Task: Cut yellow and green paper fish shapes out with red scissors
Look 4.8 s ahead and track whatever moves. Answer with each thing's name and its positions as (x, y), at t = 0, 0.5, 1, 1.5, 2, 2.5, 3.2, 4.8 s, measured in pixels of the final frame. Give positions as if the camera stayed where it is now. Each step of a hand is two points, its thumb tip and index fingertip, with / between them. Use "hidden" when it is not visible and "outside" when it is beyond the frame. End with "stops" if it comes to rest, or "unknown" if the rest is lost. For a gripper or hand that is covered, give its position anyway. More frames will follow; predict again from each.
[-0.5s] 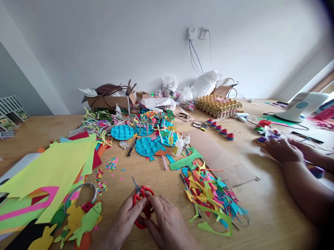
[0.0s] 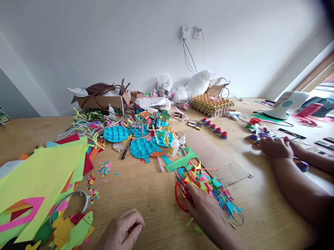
red-handled scissors: (182, 190) (164, 199) (167, 203) stops
gray pen with black cap: (181, 185) (181, 185) (180, 182) (185, 171) (197, 171) (194, 173) (184, 171) (124, 151)
left hand: (140, 224)/(143, 234) (142, 238)/(157, 235) (144, 239)/(162, 223) (150, 219)/(159, 216) (168, 207)/(168, 206) (188, 188)/(191, 186) (184, 186)/(184, 187) (127, 153)/(126, 149)
right hand: (187, 196)/(185, 197) (174, 206)/(169, 207) (184, 189)/(183, 192) (188, 176)/(187, 182) (199, 168)/(196, 173) (196, 172)/(194, 174) (200, 173)/(197, 170) (183, 184)/(183, 191)

